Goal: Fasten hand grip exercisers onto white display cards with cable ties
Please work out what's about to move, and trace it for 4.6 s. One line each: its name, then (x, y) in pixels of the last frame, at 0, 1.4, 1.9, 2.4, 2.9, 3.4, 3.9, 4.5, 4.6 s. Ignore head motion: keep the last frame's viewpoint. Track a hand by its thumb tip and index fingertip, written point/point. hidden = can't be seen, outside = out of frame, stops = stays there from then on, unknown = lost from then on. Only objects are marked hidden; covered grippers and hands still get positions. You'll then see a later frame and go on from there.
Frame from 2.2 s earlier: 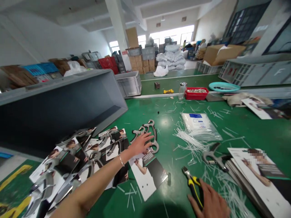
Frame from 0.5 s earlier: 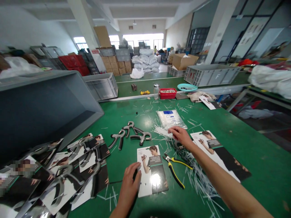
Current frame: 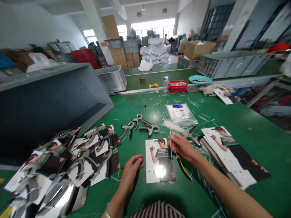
printed display card: (160, 160) (150, 157) (150, 156) (149, 154) (146, 152) (145, 152) (144, 152) (149, 144) (148, 145)
white cable tie: (171, 145) (161, 149) (160, 148) (158, 150) (153, 148) (149, 147) (148, 146) (152, 139) (152, 140)
left hand: (142, 158)/(143, 157) (147, 150)/(147, 147) (147, 149)/(147, 146) (146, 145)/(146, 143) (143, 156)/(142, 155) (140, 167)/(147, 159) (140, 162)/(146, 159) (144, 149)/(147, 145) (144, 149)/(147, 147)
right hand: (169, 138)/(168, 141) (161, 149)/(160, 148) (160, 148)/(160, 147) (156, 150)/(155, 150) (151, 148)/(150, 149) (151, 148)/(149, 147) (150, 146)/(148, 147) (154, 140)/(153, 140) (153, 140)/(151, 141)

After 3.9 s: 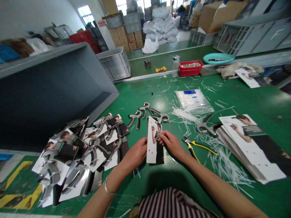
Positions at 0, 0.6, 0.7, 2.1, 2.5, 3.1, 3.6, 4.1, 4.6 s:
printed display card: (155, 141) (160, 133) (159, 134) hidden (163, 122) (159, 132) (157, 134) (159, 143) (163, 144)
white cable tie: (159, 134) (163, 128) (162, 129) hidden hidden hidden hidden hidden hidden
white cable tie: hidden hidden hidden hidden hidden hidden (178, 112) (173, 119) (170, 130)
left hand: (152, 151)/(158, 148) (154, 138)/(157, 134) (155, 138)/(158, 136) unknown
right hand: (161, 135)/(159, 136) (165, 128)/(163, 129) (164, 129)/(162, 130) unknown

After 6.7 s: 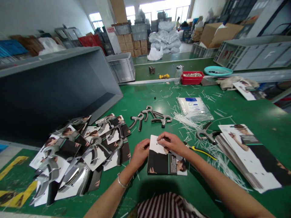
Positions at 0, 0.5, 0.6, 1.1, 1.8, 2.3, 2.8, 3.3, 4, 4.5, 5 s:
printed display card: (166, 157) (163, 158) (159, 152) (168, 137) (168, 138) (173, 133) stops
grey hand grip exerciser: (163, 119) (163, 119) (163, 119) (163, 119) (163, 108) (161, 140) (170, 133) (168, 135) (169, 136) stops
white cable tie: (159, 142) (153, 143) (150, 141) (161, 147) (163, 148) (164, 148) stops
left hand: (155, 146)/(157, 145) (151, 140)/(150, 139) (146, 139)/(145, 139) (162, 146)/(157, 143) (161, 145)/(157, 143) (156, 137)/(153, 130) (165, 128)/(164, 124) (164, 130)/(168, 129) (168, 133)/(169, 134) stops
right hand: (159, 141)/(159, 141) (154, 147)/(155, 147) (160, 144)/(158, 145) (179, 117)/(178, 116) (165, 112)/(164, 111) (168, 157)/(164, 155) (175, 134)/(176, 136) (171, 144)/(169, 142) (172, 137)/(170, 137) (171, 136)/(171, 137) (169, 137)/(168, 140)

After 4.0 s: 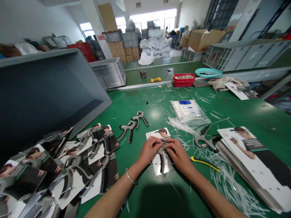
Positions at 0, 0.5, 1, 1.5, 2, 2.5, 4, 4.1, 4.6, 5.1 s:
grey hand grip exerciser: (163, 150) (164, 153) (164, 153) (164, 152) (163, 153) (163, 146) (164, 145) (165, 145) (164, 144) (167, 145)
white cable tie: (161, 163) (161, 163) (161, 163) (161, 163) (161, 163) (155, 158) (162, 153) (162, 153) (162, 153) (161, 156)
left hand: (162, 144)/(163, 144) (162, 145)/(163, 144) (162, 144)/(163, 144) (162, 144)/(163, 144) (161, 145)/(163, 146) (168, 158)/(170, 159) (162, 155)/(162, 156) (162, 155)/(162, 156) (162, 156)/(163, 156) (160, 156)/(159, 160)
right hand: (167, 148)/(165, 149) (166, 147)/(166, 149) (164, 148)/(163, 152) (164, 150)/(163, 152) (163, 146)/(162, 149) (164, 143)/(161, 139) (166, 153)/(166, 156) (167, 153)/(166, 156) (164, 153)/(165, 157) (162, 158)/(164, 159)

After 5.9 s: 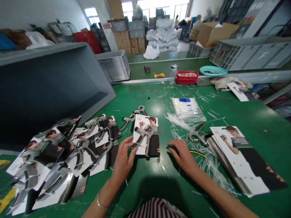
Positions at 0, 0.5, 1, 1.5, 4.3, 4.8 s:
printed display card: (146, 136) (146, 142) (144, 142) (139, 140) hidden hidden
yellow-handled cutting pliers: (194, 154) (186, 147) (159, 142) (157, 146) (173, 156) (173, 156)
left hand: (134, 149)/(133, 146) (147, 142)/(146, 139) (148, 143)/(146, 140) (146, 142)/(144, 140) unknown
right hand: (170, 150)/(168, 146) (187, 141)/(180, 140) (169, 137)/(159, 131) (164, 147)/(161, 144) unknown

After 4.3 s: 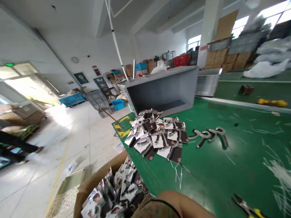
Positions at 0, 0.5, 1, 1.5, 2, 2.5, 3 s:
yellow-handled cutting pliers: (250, 210) (250, 210) (250, 210) (250, 210) outside outside outside
stack of printed display cards: hidden hidden (245, 190) (244, 188) (226, 175) (241, 186) (242, 188)

